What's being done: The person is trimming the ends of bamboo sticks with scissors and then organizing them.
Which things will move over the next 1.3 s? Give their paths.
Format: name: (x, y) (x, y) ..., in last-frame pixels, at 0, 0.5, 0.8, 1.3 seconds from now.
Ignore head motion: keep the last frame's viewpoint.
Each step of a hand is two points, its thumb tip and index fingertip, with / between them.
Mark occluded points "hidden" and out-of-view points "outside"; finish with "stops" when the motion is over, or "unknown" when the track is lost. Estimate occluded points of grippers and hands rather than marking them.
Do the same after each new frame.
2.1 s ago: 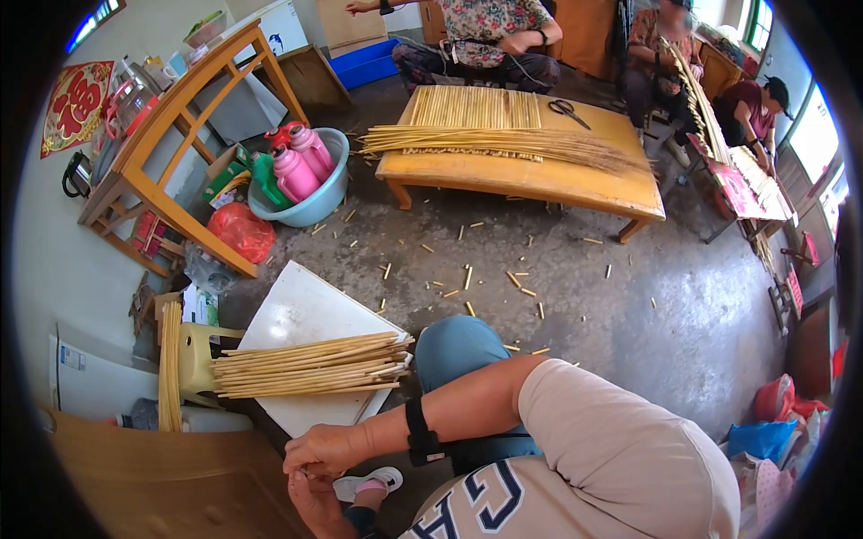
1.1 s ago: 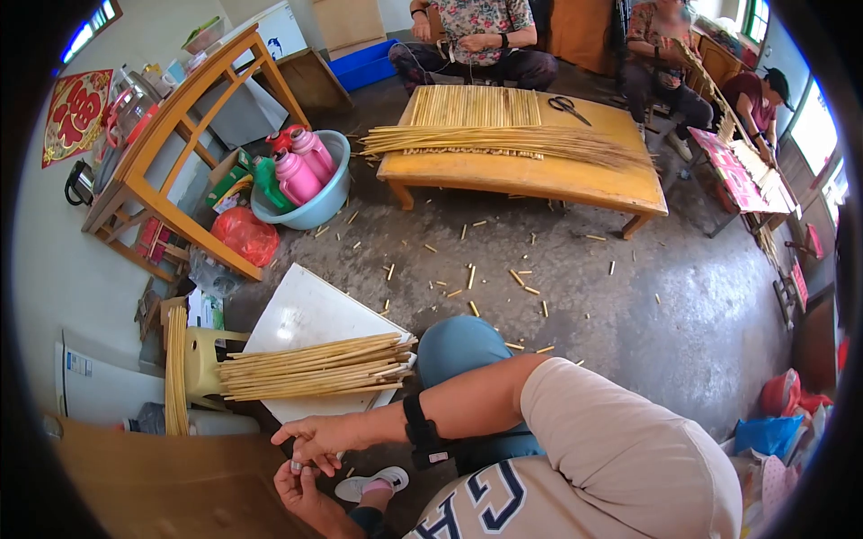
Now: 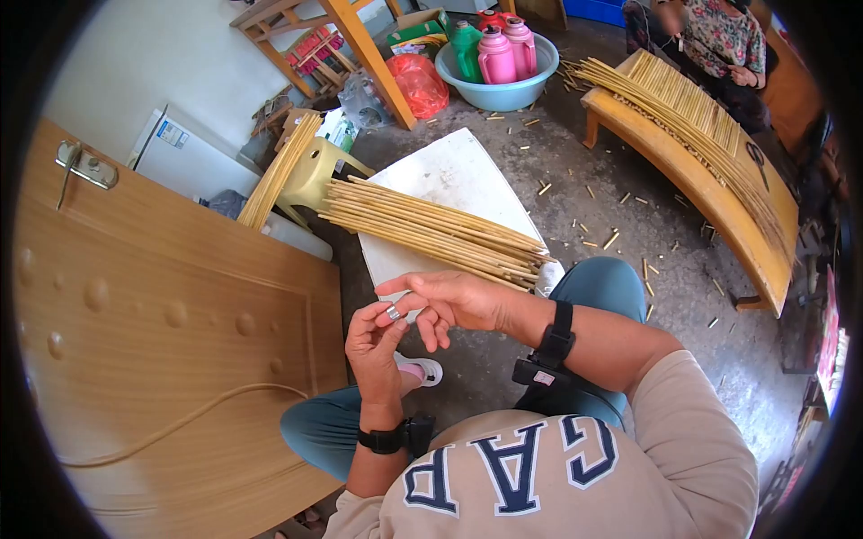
right hand: (416, 270)/(385, 290) (414, 274)/(383, 294) (414, 288)/(384, 303) (410, 298)/(382, 315)

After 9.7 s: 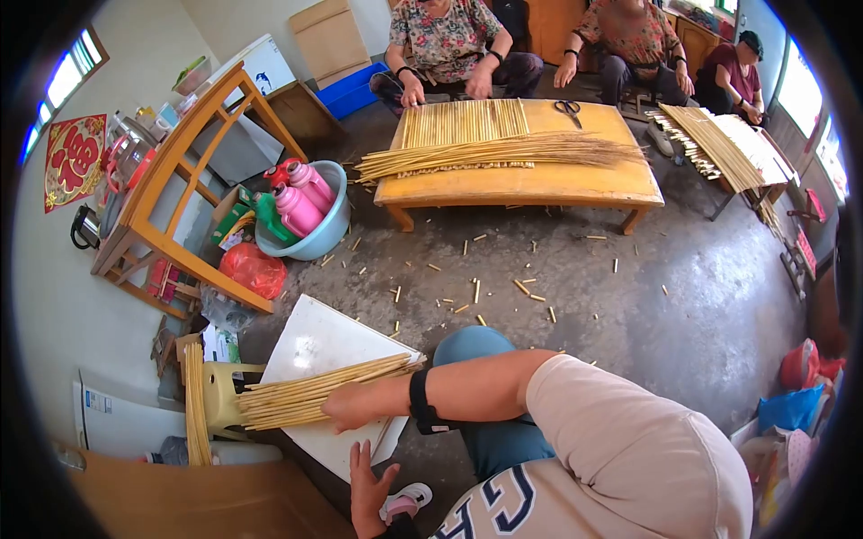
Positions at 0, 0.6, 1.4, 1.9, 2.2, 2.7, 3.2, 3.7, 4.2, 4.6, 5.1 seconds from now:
left hand: (394, 462)/(362, 437) (394, 472)/(372, 464) (403, 477)/(389, 471) (406, 477)/(394, 471) (408, 476)/(396, 471) (411, 477)/(400, 472) (413, 477)/(402, 472) (415, 476)/(404, 472) (418, 477)/(407, 472) stops
right hand: (334, 433)/(336, 417) (368, 415)/(366, 404) stops

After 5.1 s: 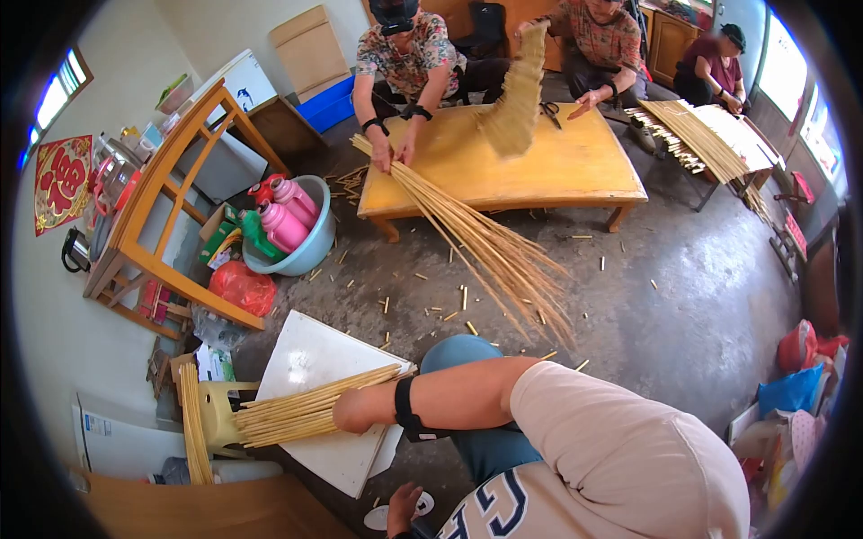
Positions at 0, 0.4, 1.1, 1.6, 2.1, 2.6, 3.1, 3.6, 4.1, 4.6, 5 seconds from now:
left hand: (421, 485)/(411, 479) (417, 491)/(416, 478) (411, 490)/(407, 485) (417, 489)/(409, 483) (413, 491)/(409, 486) (415, 491)/(410, 486) (415, 487)/(408, 485) (402, 488)/(399, 484) (365, 474)/(359, 467) (325, 440)/(296, 436) (315, 420)/(323, 417)
right hand: (363, 429)/(358, 419) (362, 427)/(357, 417) (361, 427)/(357, 419) (360, 425)/(357, 421) (361, 426)/(358, 420) (361, 425)/(357, 420) (360, 426)/(357, 420) (361, 428)/(358, 420) (352, 406)/(347, 399) (323, 362)/(320, 344) (332, 379)/(328, 363)

